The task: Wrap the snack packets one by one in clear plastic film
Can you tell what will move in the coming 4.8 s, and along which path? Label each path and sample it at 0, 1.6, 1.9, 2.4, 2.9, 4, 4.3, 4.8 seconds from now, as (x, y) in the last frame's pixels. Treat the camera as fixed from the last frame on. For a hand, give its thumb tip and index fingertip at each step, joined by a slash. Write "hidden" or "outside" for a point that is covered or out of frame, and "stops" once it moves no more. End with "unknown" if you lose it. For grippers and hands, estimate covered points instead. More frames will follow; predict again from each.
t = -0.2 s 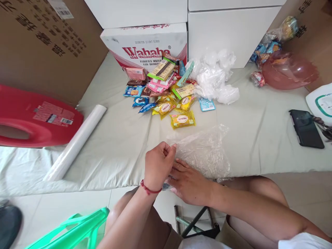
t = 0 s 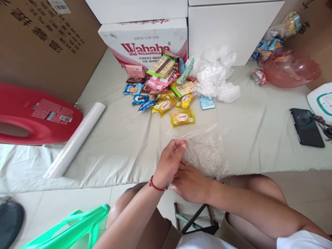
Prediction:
clear plastic film sheet: (205, 151) (182, 157) (208, 186) hidden hidden hidden hidden hidden
clear plastic film sheet: hidden hidden hidden hidden hidden (198, 109) (188, 140) (192, 143)
crumpled plastic film wad: hidden hidden hidden hidden hidden (183, 103) (185, 114) (185, 114)
left hand: (185, 144)/(184, 146) (172, 148)/(179, 146) (202, 187)/(223, 185) (183, 156)/(185, 161) (178, 158)/(182, 159) (178, 132)/(180, 134) (182, 132)/(181, 141) (191, 135)/(186, 143)
right hand: (170, 188)/(165, 181) (198, 148)/(191, 131) (206, 184)/(202, 166) unknown

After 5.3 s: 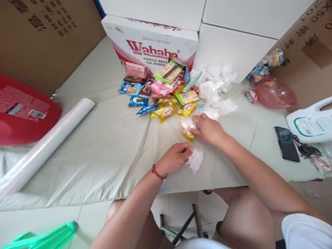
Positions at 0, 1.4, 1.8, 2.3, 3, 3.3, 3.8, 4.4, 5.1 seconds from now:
clear plastic film sheet: (195, 159) (193, 152) (196, 144) (191, 138) (194, 131) (195, 139) (197, 146) (206, 144) (206, 144)
crumpled plastic film wad: (188, 125) (232, 96) (220, 89) (225, 94) stops
left hand: (197, 150)/(189, 157) (192, 142)/(185, 151) (195, 143)/(191, 147) (189, 144)/(183, 143) (184, 130)/(178, 132) (186, 129)/(180, 135) (186, 134)/(178, 140) (196, 134)/(188, 133) (185, 129)/(190, 135)
right hand: (193, 126)/(194, 120) (236, 96)/(234, 93) (220, 95)/(221, 94) (197, 145)/(199, 143) (201, 146)/(206, 137) (208, 139)/(208, 141) (217, 132)/(202, 132) (216, 131)/(217, 136) (212, 135)/(210, 139)

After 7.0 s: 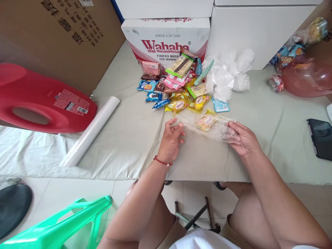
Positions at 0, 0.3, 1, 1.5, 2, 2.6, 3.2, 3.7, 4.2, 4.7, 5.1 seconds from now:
clear plastic film sheet: (206, 129) (209, 133) (213, 138) (210, 138) (201, 152) (207, 153) (199, 168) (206, 157) (204, 152) (205, 154) (202, 153)
left hand: (185, 125)/(177, 119) (187, 126)/(173, 114) (187, 128)/(181, 133) (190, 126)/(187, 132) (176, 121)/(175, 124) (194, 140)/(184, 134) (179, 142)/(172, 131) (174, 135)/(168, 123) (176, 135)/(169, 129) (178, 132)/(170, 129) (163, 129)/(150, 119)
right hand: (228, 124)/(228, 125) (230, 125)/(228, 126) (240, 123)/(240, 126) (208, 141)/(209, 134) (218, 143)/(217, 146) (219, 142)/(219, 147) (228, 145)/(230, 144) (226, 129)/(227, 127) (232, 137)/(225, 130) (187, 174)/(178, 164) (185, 172)/(176, 161)

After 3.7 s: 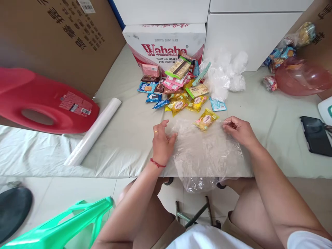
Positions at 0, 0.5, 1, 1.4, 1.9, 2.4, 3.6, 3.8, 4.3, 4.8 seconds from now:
clear plastic film sheet: (205, 154) (202, 149) (204, 151) (201, 150) (202, 149) (198, 149) (196, 149) (196, 151) (201, 152) (201, 149)
left hand: (174, 134)/(168, 123) (176, 133)/(169, 128) (177, 130)/(169, 128) (163, 128)/(150, 118) (176, 133)/(171, 134) (174, 134)/(168, 136) (169, 137)/(161, 139) (164, 140)/(159, 140) (186, 152)/(191, 154) (182, 133)/(184, 134)
right hand: (223, 127)/(224, 125) (228, 134)/(221, 127) (187, 171)/(178, 161) (185, 169)/(176, 158) (184, 164)/(177, 152) (184, 163)/(178, 147) (188, 151)/(191, 127) (180, 167)/(179, 144) (181, 158)/(176, 147) (183, 170)/(176, 160)

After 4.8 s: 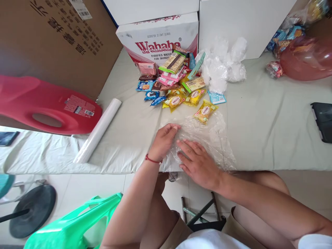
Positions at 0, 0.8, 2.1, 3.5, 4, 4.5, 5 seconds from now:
clear plastic film sheet: (200, 144) (194, 150) stops
green-edged wafer packet: (195, 84) (195, 84) (187, 84) (189, 142) stops
green-edged wafer packet: (173, 62) (173, 62) (173, 62) (173, 62) (173, 62) (174, 61) (197, 78)
left hand: (179, 128)/(182, 129) (193, 135)/(192, 123) (191, 132)/(191, 121) (175, 120)/(182, 111) (177, 120)/(183, 111) (183, 126)/(185, 114) (171, 117)/(179, 111)
right hand: (181, 164)/(174, 155) (208, 142)/(199, 140) (189, 93)/(190, 81) (193, 148)/(191, 136) (189, 145)/(186, 134) (176, 81)/(174, 67) (193, 60)/(190, 51)

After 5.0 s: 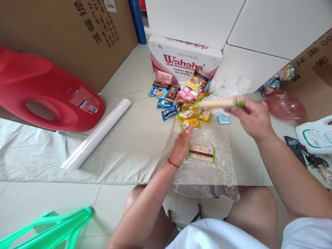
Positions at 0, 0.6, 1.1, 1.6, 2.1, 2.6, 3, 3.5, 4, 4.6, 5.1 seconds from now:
clear plastic film sheet: (205, 165) (205, 165) (205, 165) (205, 165) (200, 165) (200, 146) (199, 146) (197, 152) (195, 158) (202, 160) (202, 159)
green-edged wafer packet: (202, 154) (202, 154) (202, 153) (201, 153) (201, 153) (202, 153) (201, 153) (199, 157) (199, 166) (203, 167) (203, 167)
green-edged wafer packet: (220, 104) (201, 150) (198, 151) (199, 151) (201, 150) (202, 150) (201, 151) (199, 155) (199, 164) (203, 165) (203, 165)
left hand: (189, 131)/(194, 125) (180, 128)/(188, 123) (185, 129)/(189, 124) (184, 128)/(194, 126) (197, 152)/(199, 145) (196, 146)/(198, 143) (190, 156)/(175, 132) (159, 145)/(160, 144) (156, 149)/(159, 150) (198, 171)/(205, 165) (201, 169)/(208, 163)
right hand: (231, 95)/(226, 86) (209, 153)/(203, 143) (202, 159)/(196, 145) (201, 158)/(196, 143) (212, 189)/(204, 184) (206, 139)/(206, 143) (203, 141)/(206, 144) (203, 147)/(206, 151) (202, 155)/(204, 159) (223, 146)/(222, 149) (202, 145)/(204, 146)

